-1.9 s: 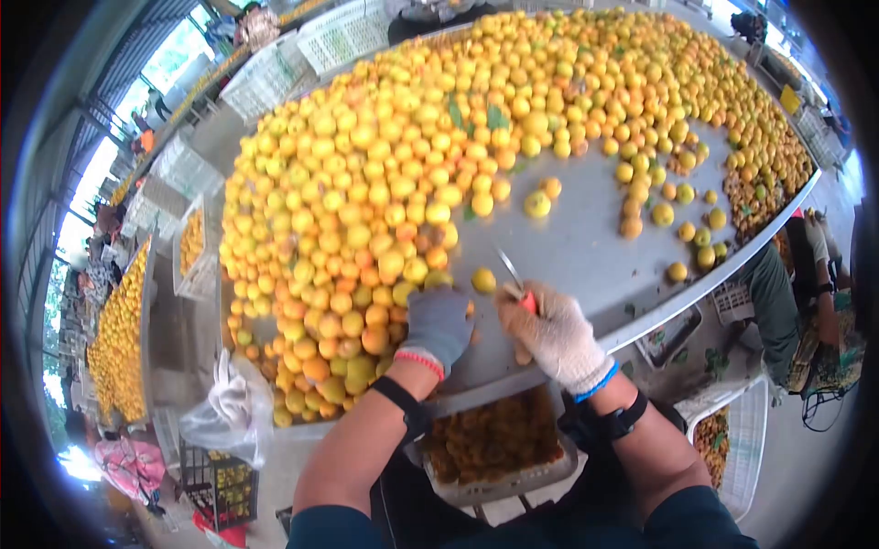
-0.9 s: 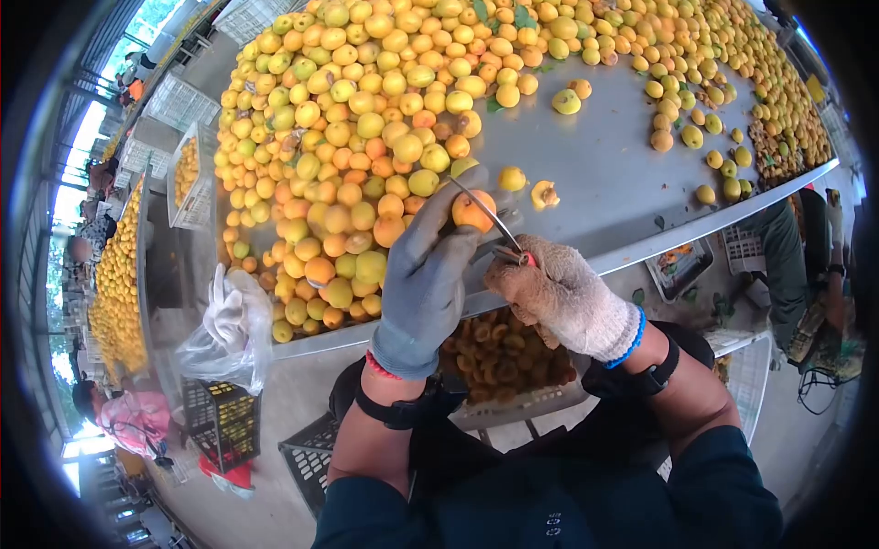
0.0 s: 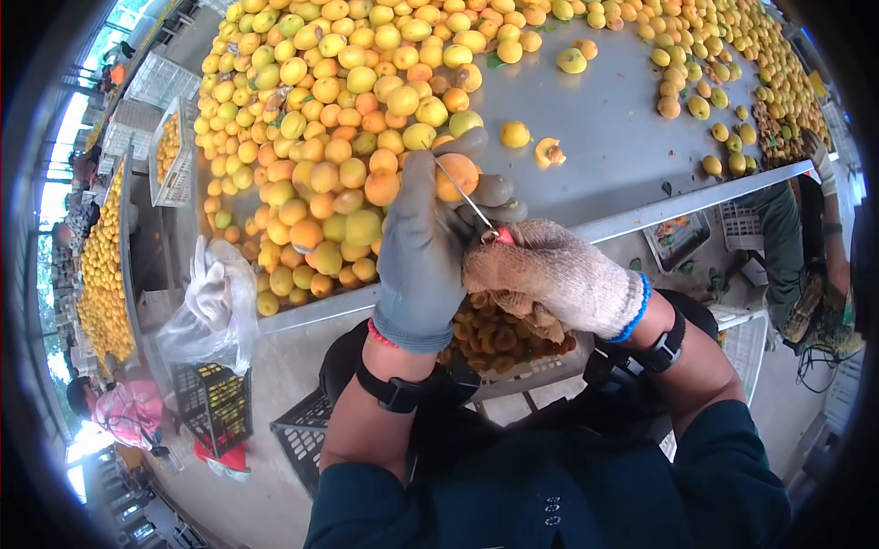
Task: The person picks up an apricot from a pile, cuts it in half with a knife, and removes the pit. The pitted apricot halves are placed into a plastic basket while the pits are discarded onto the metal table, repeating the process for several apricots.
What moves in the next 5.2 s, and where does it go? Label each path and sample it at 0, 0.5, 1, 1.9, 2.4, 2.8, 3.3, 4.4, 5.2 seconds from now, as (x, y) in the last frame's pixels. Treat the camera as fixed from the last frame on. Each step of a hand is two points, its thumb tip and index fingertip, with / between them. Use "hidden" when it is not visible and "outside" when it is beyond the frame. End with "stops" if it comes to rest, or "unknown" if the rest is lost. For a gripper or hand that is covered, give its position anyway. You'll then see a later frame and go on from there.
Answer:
red-handled knife: (483, 220) (476, 222) (478, 209) (528, 139) (497, 165) (496, 165) (505, 151) (508, 172) (441, 160)
small orange apricot: (455, 177) (456, 187) (465, 188) (471, 198) (470, 215) (469, 219) (475, 201) (473, 215) hidden
left hand: (410, 156)/(474, 149) (412, 163)/(468, 175) (451, 200)/(468, 165) (467, 221)/(470, 163) (460, 203)/(481, 183) (460, 197)/(473, 186) (465, 197)/(474, 170) (471, 231)/(468, 173) (471, 259)/(473, 239)
right hand: (471, 261)/(480, 292) (459, 258)/(467, 291) (488, 254)/(468, 286) (499, 170)/(486, 187) (490, 224)/(491, 230) (476, 213)/(485, 210) (484, 209)/(486, 215) (495, 218)/(497, 192) (466, 191)/(475, 165)

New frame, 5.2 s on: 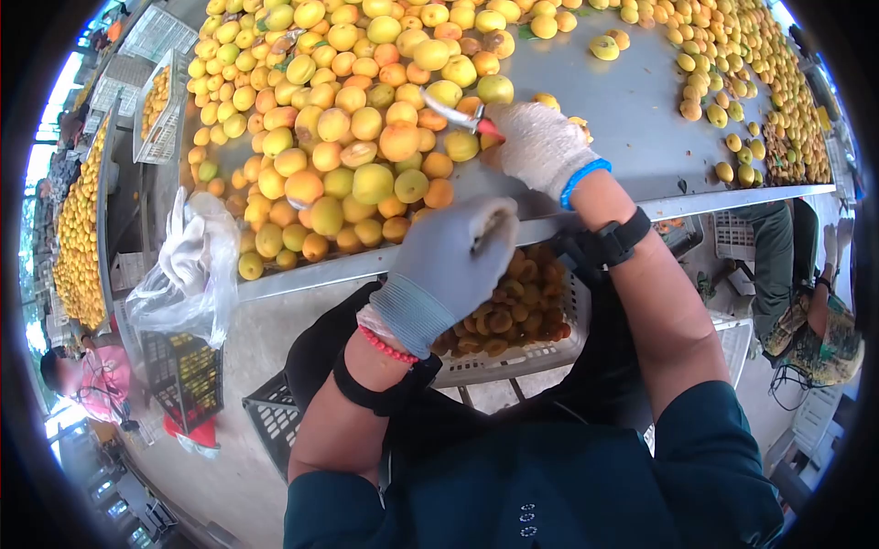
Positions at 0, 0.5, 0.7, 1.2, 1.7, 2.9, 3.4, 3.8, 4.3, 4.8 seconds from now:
red-handled knife: (468, 121) (591, 100) (545, 191) (538, 202) (533, 215) (515, 208) (580, 200) (554, 125) (562, 136) (555, 229)
yellow-orange apricot: hidden (474, 165) (465, 150) (472, 153) (471, 161) (490, 167) (431, 153) (510, 178) (520, 174) (548, 269)
left hand: (505, 227)/(506, 206) (438, 161)/(477, 123) (440, 157)/(468, 109) (470, 181)/(472, 112) (467, 189)/(464, 119) (467, 162)/(508, 129) (432, 165)/(440, 118) (514, 185)/(516, 147) (488, 111)/(521, 151) (500, 255)/(502, 244)
right hand: (493, 156)/(503, 131) (566, 134)/(548, 135) (552, 241)/(546, 251) (540, 247)/(532, 277) (541, 268)/(528, 285) (519, 248)/(496, 265) (550, 231)/(536, 232) (535, 168)/(524, 190) (543, 171)/(528, 188) (557, 267)/(547, 259)

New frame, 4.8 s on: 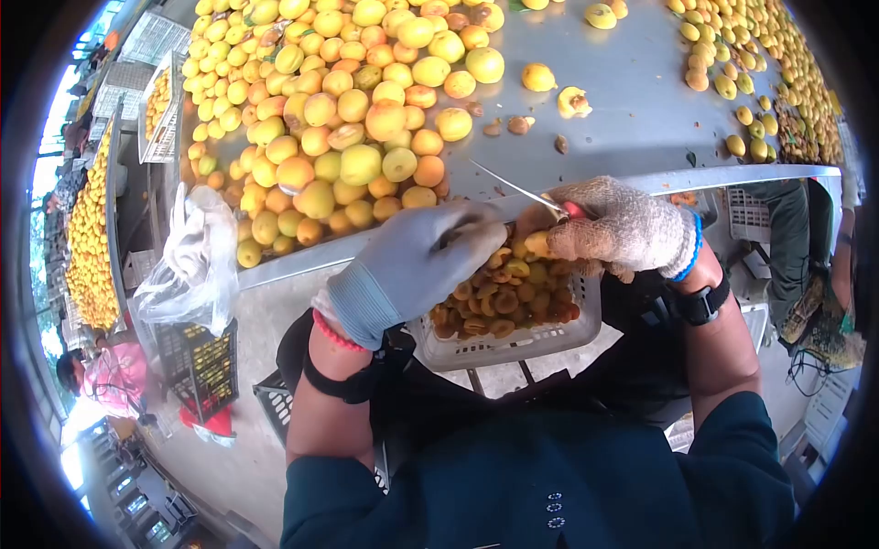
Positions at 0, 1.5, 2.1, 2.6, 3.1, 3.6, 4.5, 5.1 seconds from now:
red-handled knife: (544, 202) (536, 172) (521, 185) (537, 142) (533, 157) (517, 159) (506, 161) (511, 153)
yellow apricot: (453, 124) (440, 137) (466, 141) (488, 121) (470, 115) (471, 116) (471, 128) (486, 128)
left hand: (483, 231)/(490, 219) (386, 87)/(467, 90) (453, 92)/(486, 69) (492, 110)/(517, 82) (493, 102)/(500, 75) (443, 86)/(496, 97) (443, 86)/(497, 103) (420, 90)/(530, 80)
right hand: (545, 242)/(538, 234) (512, 225)/(518, 242) (500, 242)/(502, 239) (508, 207)/(502, 237) (501, 222)/(497, 244) (504, 198)/(501, 246) (494, 195)/(491, 235) (537, 225)/(476, 210)

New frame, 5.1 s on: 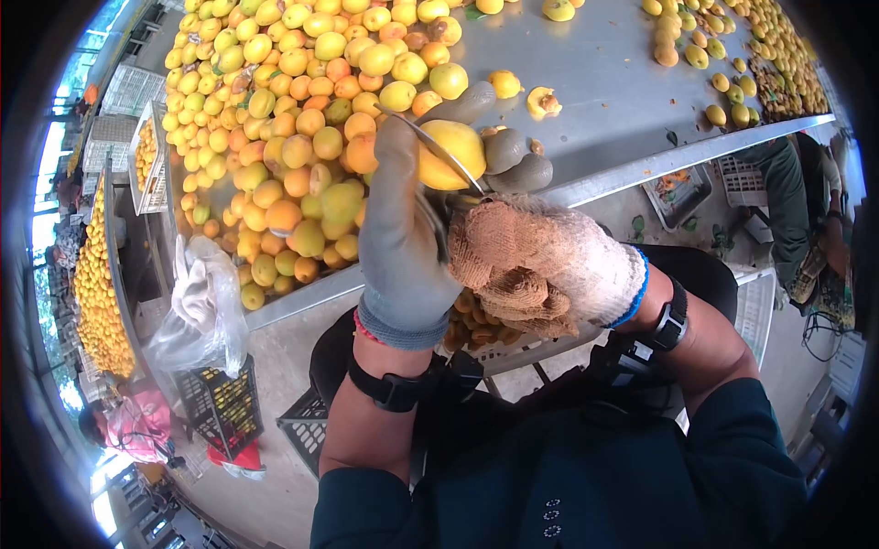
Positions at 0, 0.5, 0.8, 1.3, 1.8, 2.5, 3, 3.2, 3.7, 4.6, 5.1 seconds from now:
red-handled knife: (468, 180) (479, 199) (470, 192) (492, 213) (529, 131) (569, 100) (513, 205) (655, 73) (693, 46) (511, 140) (491, 114)
yellow apricot: (448, 154) (432, 159) (422, 156) (369, 145) (525, 178) (527, 177) (428, 188) (458, 193) (515, 204) (494, 163) (472, 141)
left hand: (371, 135)/(478, 101) (394, 137)/(448, 122) (381, 130)/(459, 117) (349, 136)/(403, 110) (500, 158)/(512, 150) (505, 172)/(515, 148) (426, 166)/(449, 158) (466, 165)/(484, 156) (497, 200)/(498, 148) (489, 152)/(482, 130) (440, 106)/(480, 119)
right hand: (501, 248)/(445, 238) (486, 242)/(469, 248) (484, 235)/(459, 222) (499, 256)/(503, 271) (549, 221)/(557, 189) (562, 148)/(528, 149) (527, 248)/(500, 222) (609, 92)/(573, 106) (608, 30)/(578, 65) (577, 19)/(568, 52) outside/(557, 11)

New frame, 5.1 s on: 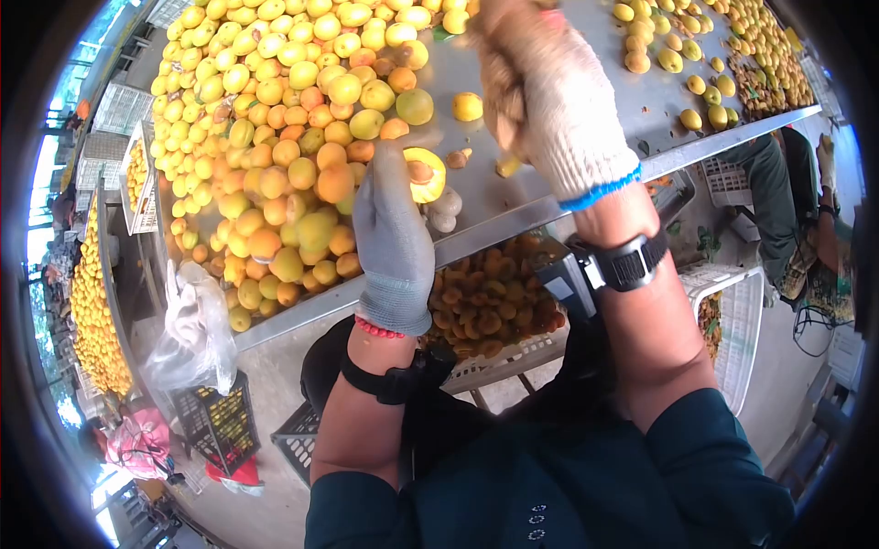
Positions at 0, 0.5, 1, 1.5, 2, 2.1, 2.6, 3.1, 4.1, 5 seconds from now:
red-handled knife: (440, 147) (422, 126) (443, 120) (435, 147) (294, 178) (292, 180) (369, 150) (406, 257) (411, 270) (413, 243)
yellow apricot: (423, 174) (427, 188) (428, 185) (435, 224) hidden hidden hidden hidden hidden hidden
large orange apricot: (335, 183) (335, 183) (335, 183) (335, 183) (332, 185) (329, 184) (322, 227) (353, 207) (347, 215) (374, 205)
left hand: (389, 144)/(432, 151) (404, 170)/(418, 161) (404, 183)/(416, 163) (403, 205)/(404, 168) (220, 250)/(246, 225) (227, 253)/(253, 234) (284, 259)/(301, 199) (352, 244)/(313, 176) (330, 254)/(311, 189) (328, 195)/(372, 165)
right hand: outside/(487, 43) (428, 167)/(434, 156) (428, 160)/(438, 160) (420, 203)/(439, 196) (334, 205)/(333, 177) (323, 204)/(322, 179) (369, 228)/(369, 191) (416, 328)/(424, 322) (411, 339)/(410, 329) (409, 303)/(414, 312)

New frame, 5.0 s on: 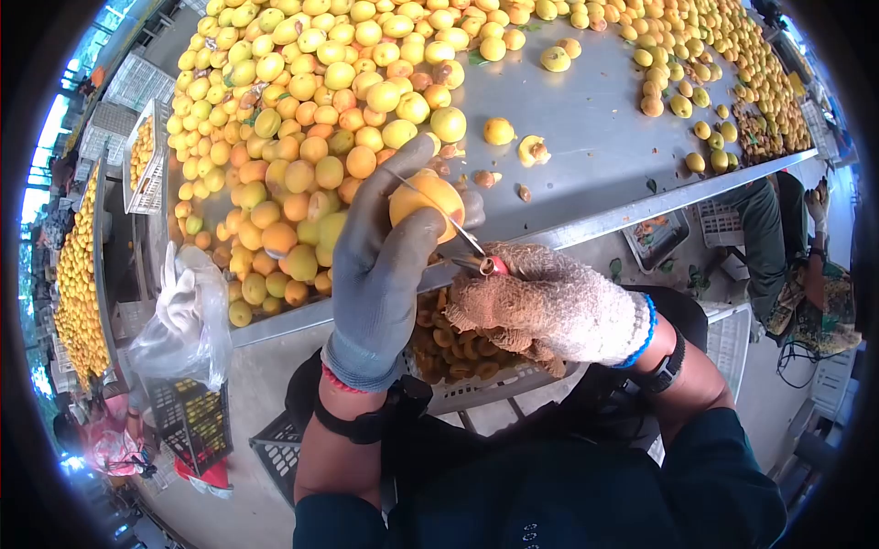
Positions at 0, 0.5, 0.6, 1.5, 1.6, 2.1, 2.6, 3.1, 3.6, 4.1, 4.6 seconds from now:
red-handled knife: (472, 244) (461, 231) (458, 230) (464, 232) (460, 235) (454, 229) (466, 236) (478, 212) (454, 229) (459, 215) (548, 117)
large orange apricot: (426, 207) (431, 194) (428, 190) (425, 195) (427, 200) (439, 200) (432, 198) (442, 193) (437, 202) (436, 213) (507, 318)
left hand: (401, 186)/(434, 167) (395, 175)/(454, 162) (395, 172)/(458, 170) (421, 182)/(449, 184) (413, 178)/(446, 186) (388, 182)/(472, 171) (396, 168)/(454, 182) (431, 181)/(465, 175) (410, 181)/(454, 174) (406, 183)/(466, 150) (506, 278)/(526, 259)
right hand: (469, 300)/(461, 313) (451, 276)/(454, 294) (452, 275)/(453, 299) (458, 271)/(457, 291) (456, 270)/(448, 280) (477, 275)/(435, 267) (465, 279)/(450, 283) (502, 263)/(467, 279) (450, 273)/(433, 274) (480, 267)/(441, 267) (525, 141)/(532, 143)

